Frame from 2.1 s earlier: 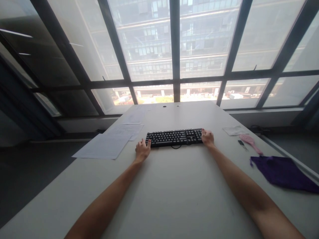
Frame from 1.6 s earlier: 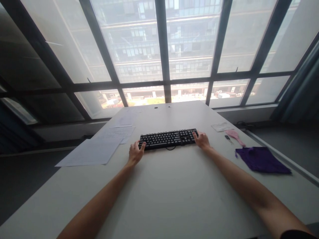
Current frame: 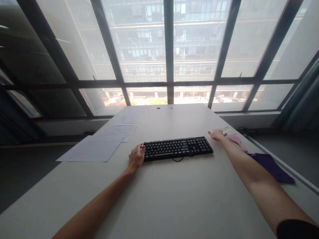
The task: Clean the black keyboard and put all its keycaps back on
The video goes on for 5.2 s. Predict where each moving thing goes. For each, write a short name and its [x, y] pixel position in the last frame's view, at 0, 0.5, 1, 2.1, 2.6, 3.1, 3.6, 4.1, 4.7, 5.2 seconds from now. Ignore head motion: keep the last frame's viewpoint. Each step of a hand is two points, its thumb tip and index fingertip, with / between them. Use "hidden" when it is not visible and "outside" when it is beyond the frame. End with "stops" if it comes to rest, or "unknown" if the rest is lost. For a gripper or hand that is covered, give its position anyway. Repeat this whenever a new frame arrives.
white cleaning wipe: [225, 131] [204, 121] [160, 146] [159, 150] stops
purple cloth pouch: [273, 167] [273, 167] [273, 167] [250, 161] [223, 180] [126, 202] [97, 204] [103, 203] [99, 199] [91, 195]
pink hairbrush: [236, 140] [236, 140] [236, 140] [235, 139] [202, 138] [160, 137] [119, 155] [133, 150] [126, 157] [127, 154]
left hand: [143, 146]/[143, 145] [143, 146]/[144, 145] [153, 151]/[157, 147] [277, 185]/[273, 175] [218, 200]/[221, 187] [125, 204]/[122, 207] [108, 200]/[110, 185] [117, 170]/[118, 166] [109, 182]/[108, 168] [153, 150]/[148, 143]
right hand: [207, 129]/[211, 130] [199, 125]/[200, 123] [156, 164]/[153, 163] [238, 143]/[235, 137] unknown

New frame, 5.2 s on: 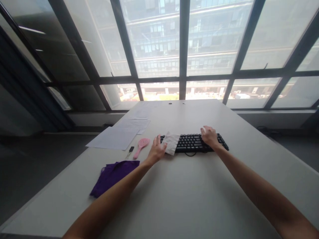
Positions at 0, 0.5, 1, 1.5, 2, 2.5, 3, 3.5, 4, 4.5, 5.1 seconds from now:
black keyboard: [192, 143] [198, 142] [198, 143] [198, 144] [197, 144] [200, 144] stops
white cleaning wipe: [171, 143] [171, 143] [178, 142] [173, 139] [179, 140] [182, 140] [172, 137] [172, 139] stops
left hand: [165, 143]/[160, 136] [174, 143]/[170, 135] [175, 146]/[175, 139] [177, 143]/[176, 138] [185, 151]/[183, 141] [187, 154]/[189, 144] [177, 147]/[177, 136] [176, 151]/[178, 140] [172, 150]/[173, 140] [172, 151]/[172, 140] [170, 152]/[171, 140]
right hand: [202, 129]/[203, 127] [224, 132]/[223, 130] [225, 135]/[225, 132] [221, 137]/[222, 134] [224, 137]/[225, 139] [186, 149]/[183, 140] [170, 142]/[172, 137] [171, 144]/[172, 138] [174, 148]/[172, 140] [172, 147]/[170, 142] [169, 149]/[170, 140]

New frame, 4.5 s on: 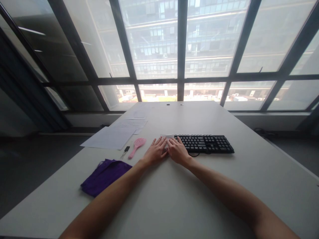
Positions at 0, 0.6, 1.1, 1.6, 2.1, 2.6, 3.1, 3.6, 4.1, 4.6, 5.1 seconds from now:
right hand: [168, 147]/[166, 142] [166, 149]/[167, 140] [164, 147]/[168, 138] [165, 149]/[164, 140] [170, 153]/[167, 144] [171, 149]/[169, 143] [170, 153]/[167, 142] [172, 153]/[167, 143] [171, 153]/[166, 144] [170, 153]/[167, 144] [165, 154]/[165, 143]

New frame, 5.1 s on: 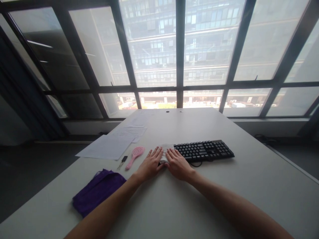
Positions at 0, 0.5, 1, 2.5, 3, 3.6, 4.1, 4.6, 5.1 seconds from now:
left hand: [165, 164]/[164, 151] [164, 165]/[163, 151] [163, 163]/[165, 152] [164, 161]/[170, 152] [166, 161]/[171, 152] [161, 162]/[167, 155] [170, 163]/[171, 153] [169, 161]/[172, 153] [172, 165]/[172, 152]
right hand: [165, 164]/[165, 153] [165, 163]/[165, 155] [166, 163]/[164, 152] [170, 160]/[168, 151] [172, 160]/[170, 150] [168, 162]/[164, 154] [178, 157]/[174, 151] [172, 159]/[171, 153] [172, 158]/[170, 150]

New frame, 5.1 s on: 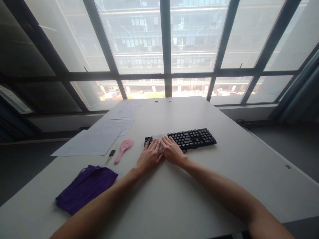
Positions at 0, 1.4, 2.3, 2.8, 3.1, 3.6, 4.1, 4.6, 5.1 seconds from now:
left hand: [163, 154]/[162, 142] [158, 151]/[162, 144] [159, 152]/[162, 143] [160, 151]/[164, 145] [159, 151]/[163, 143] [159, 151]/[164, 145] [157, 152]/[162, 144] [158, 151]/[162, 144] [158, 149]/[160, 142]

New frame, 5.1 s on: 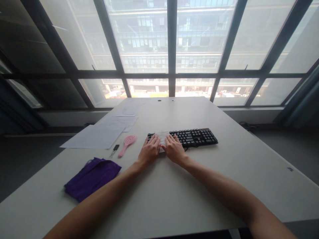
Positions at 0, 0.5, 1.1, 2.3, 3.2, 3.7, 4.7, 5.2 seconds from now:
white cleaning wipe: [162, 138] [162, 138] [162, 138] [162, 137] [162, 137] [164, 137] [165, 137] [169, 141]
left hand: [160, 145]/[162, 139] [159, 146]/[162, 140] [160, 146]/[163, 140] [159, 146]/[162, 140] [160, 146]/[163, 141] [161, 147]/[164, 141] [162, 148]/[166, 141] [164, 150]/[167, 141]
right hand: [163, 146]/[164, 138] [162, 147]/[161, 140] [164, 146]/[161, 141] [164, 147]/[161, 141] [164, 147]/[161, 142] [165, 147]/[162, 140] [166, 147]/[163, 139] [175, 147]/[170, 140]

